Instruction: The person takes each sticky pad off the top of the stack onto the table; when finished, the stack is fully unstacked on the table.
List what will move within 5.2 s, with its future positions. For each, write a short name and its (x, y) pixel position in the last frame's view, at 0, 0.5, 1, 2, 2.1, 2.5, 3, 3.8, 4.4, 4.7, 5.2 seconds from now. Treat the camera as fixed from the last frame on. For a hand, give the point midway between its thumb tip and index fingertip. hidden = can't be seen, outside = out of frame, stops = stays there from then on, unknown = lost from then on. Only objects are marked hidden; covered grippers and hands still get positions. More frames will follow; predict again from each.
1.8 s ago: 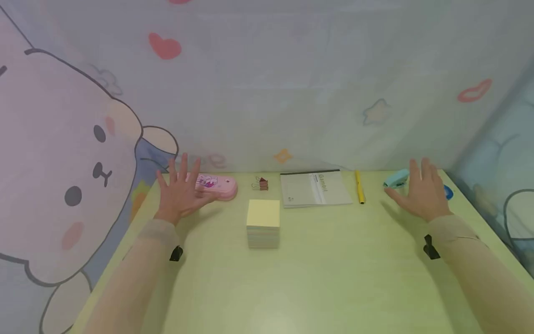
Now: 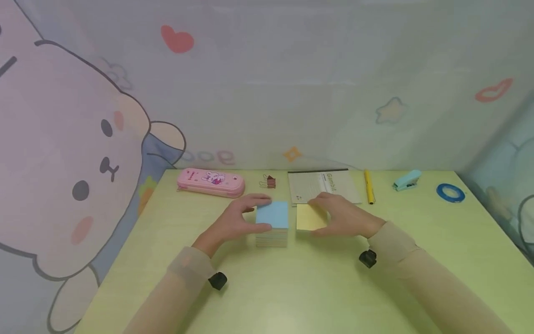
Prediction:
yellow sticky note pad: (312, 217) (305, 231) (304, 232) (306, 237) stops
blue sticky note pad: (272, 215) (272, 215) (272, 215) (277, 215) (282, 215) (323, 215) (339, 231) (337, 233) (341, 244) stops
green sticky note pad: hidden hidden hidden hidden (272, 217) (272, 217) (272, 217) (272, 217) (272, 217) (272, 217) (295, 218)
right hand: (305, 216) (299, 228) (297, 230) (270, 213) (275, 212) (312, 214) (327, 229) (324, 231) (297, 212) (267, 213) (287, 214)

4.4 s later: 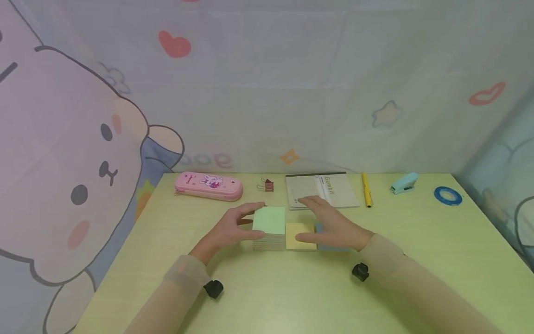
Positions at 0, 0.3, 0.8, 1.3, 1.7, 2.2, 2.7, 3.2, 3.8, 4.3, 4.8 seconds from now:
green sticky note pad: (269, 220) (269, 220) (291, 220) (353, 224) (366, 235) stops
pink sticky note pad: hidden hidden (269, 222) (269, 222) (269, 222) (269, 222) (269, 222) (269, 222) (269, 222) (311, 223) (373, 224)
right hand: (294, 215) (265, 216) (284, 217) (340, 221) (352, 232) (351, 234) (336, 220) (278, 216) (263, 220) (302, 219) (359, 220)

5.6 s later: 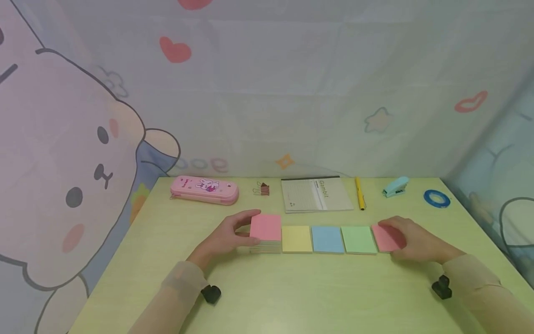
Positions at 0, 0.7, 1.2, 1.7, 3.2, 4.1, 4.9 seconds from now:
pink sticky note pad: (265, 227) (265, 227) (265, 227) (265, 227) (286, 255) (283, 275) (267, 269)
right hand: (374, 234) (373, 235) (355, 221) (285, 220) (281, 251) (291, 272) (278, 269)

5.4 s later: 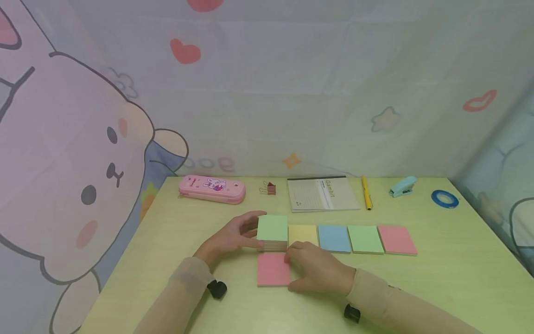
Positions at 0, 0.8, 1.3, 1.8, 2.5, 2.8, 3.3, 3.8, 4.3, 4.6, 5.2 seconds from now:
green sticky note pad: (272, 228) (272, 228) (273, 228) (308, 253) (310, 270) stops
blue sticky note pad: hidden hidden hidden (273, 230) (273, 230) (273, 230) (273, 230) (273, 230) (274, 231) (282, 232) (334, 245)
right hand: (284, 268) (283, 234) (273, 227) (306, 253) (311, 274) (308, 272) (306, 266) (282, 231) (270, 230) (280, 230) (331, 248)

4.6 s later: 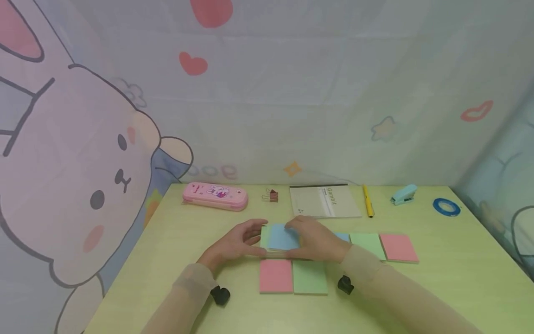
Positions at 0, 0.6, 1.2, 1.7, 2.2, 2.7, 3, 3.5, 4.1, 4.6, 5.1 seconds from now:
blue sticky note pad: (284, 238) (336, 251) (348, 279) stops
green sticky note pad: (264, 238) (264, 238) (264, 238) (264, 238) (264, 238) (264, 238) (264, 238) (264, 238) (277, 238) (320, 237) (372, 261)
right hand: (282, 236) (332, 254) (344, 281) (341, 279) (341, 279) (325, 251) (300, 240) (277, 237) (277, 234) (317, 236) (367, 260)

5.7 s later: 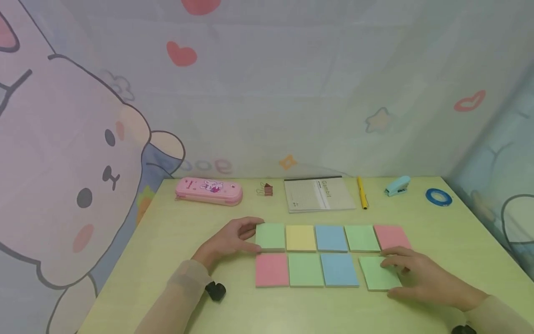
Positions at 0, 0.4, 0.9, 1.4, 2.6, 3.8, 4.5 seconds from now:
green sticky note pad: (270, 236) (270, 236) (270, 236) (270, 236) (270, 236) (273, 234) (359, 242)
right hand: (375, 272) (368, 269) (367, 268) (368, 269) (277, 230) (271, 231) (349, 241)

